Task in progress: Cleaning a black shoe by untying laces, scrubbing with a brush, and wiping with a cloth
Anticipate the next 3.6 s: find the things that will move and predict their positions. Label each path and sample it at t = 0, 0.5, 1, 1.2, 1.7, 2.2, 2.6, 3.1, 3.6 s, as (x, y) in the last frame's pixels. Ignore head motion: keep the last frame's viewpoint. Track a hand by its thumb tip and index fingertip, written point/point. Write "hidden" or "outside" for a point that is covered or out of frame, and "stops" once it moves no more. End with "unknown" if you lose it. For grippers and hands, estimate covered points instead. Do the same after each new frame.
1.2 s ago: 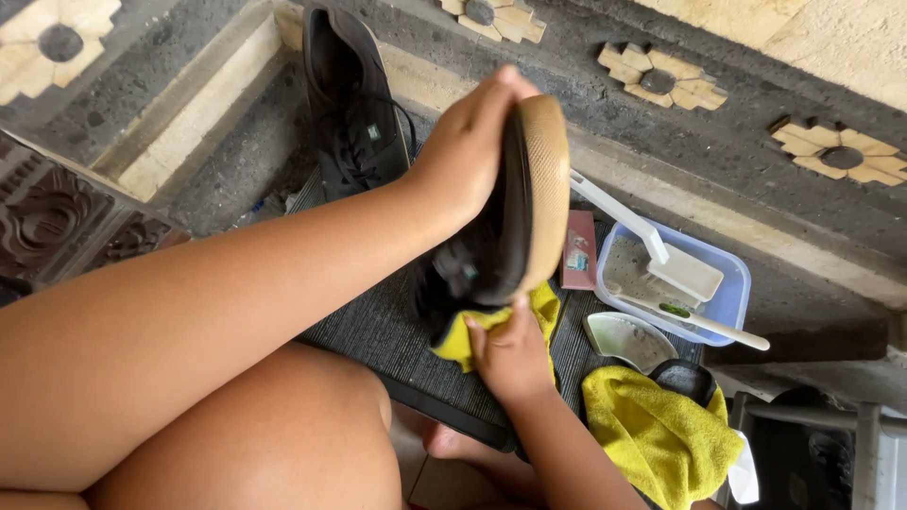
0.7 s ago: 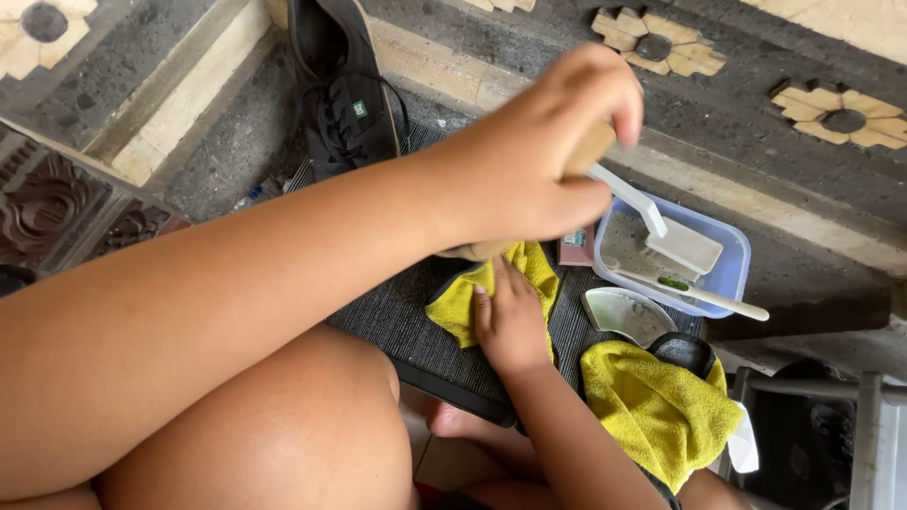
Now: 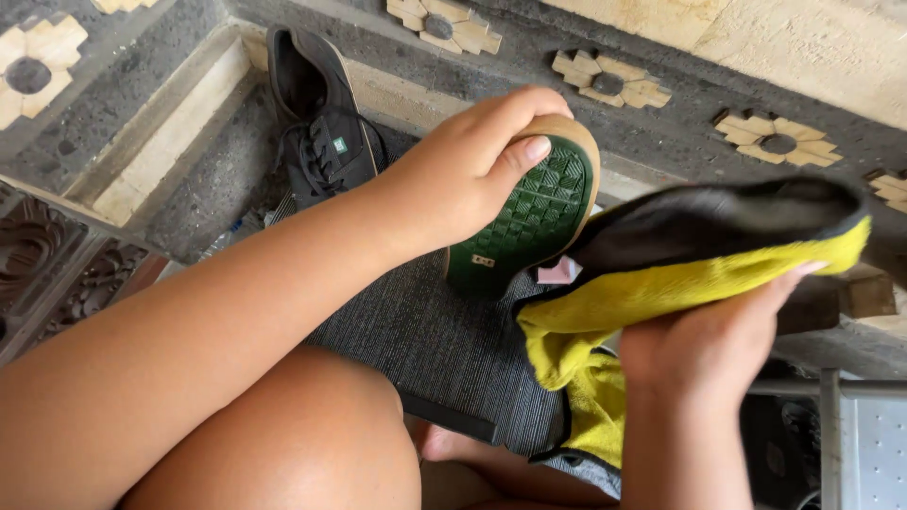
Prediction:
black shoe with green sole: (522, 210) (512, 228) (489, 215) (497, 191) (502, 189) (506, 199) (492, 187) (495, 209) (511, 201)
yellow cloth with dark backing: (680, 269) (618, 165) (554, 176) (529, 212) (508, 275) (530, 250) (502, 290) (528, 261) (551, 190)
left hand: (542, 138)/(566, 124) (557, 172)/(566, 145) (523, 158)/(537, 115) (499, 135)/(508, 103) (505, 137)/(512, 115) (511, 132)/(543, 124) (507, 131)/(496, 101) (541, 162)/(537, 123) (541, 167)/(561, 135)
right hand: (808, 261)/(738, 187) (638, 166)/(626, 136) (555, 210)/(573, 160) (513, 236)/(539, 195) (479, 278)/(521, 235) (568, 165)/(570, 95) (482, 262)/(508, 230) (562, 141)/(567, 60) (507, 240)/(544, 167)

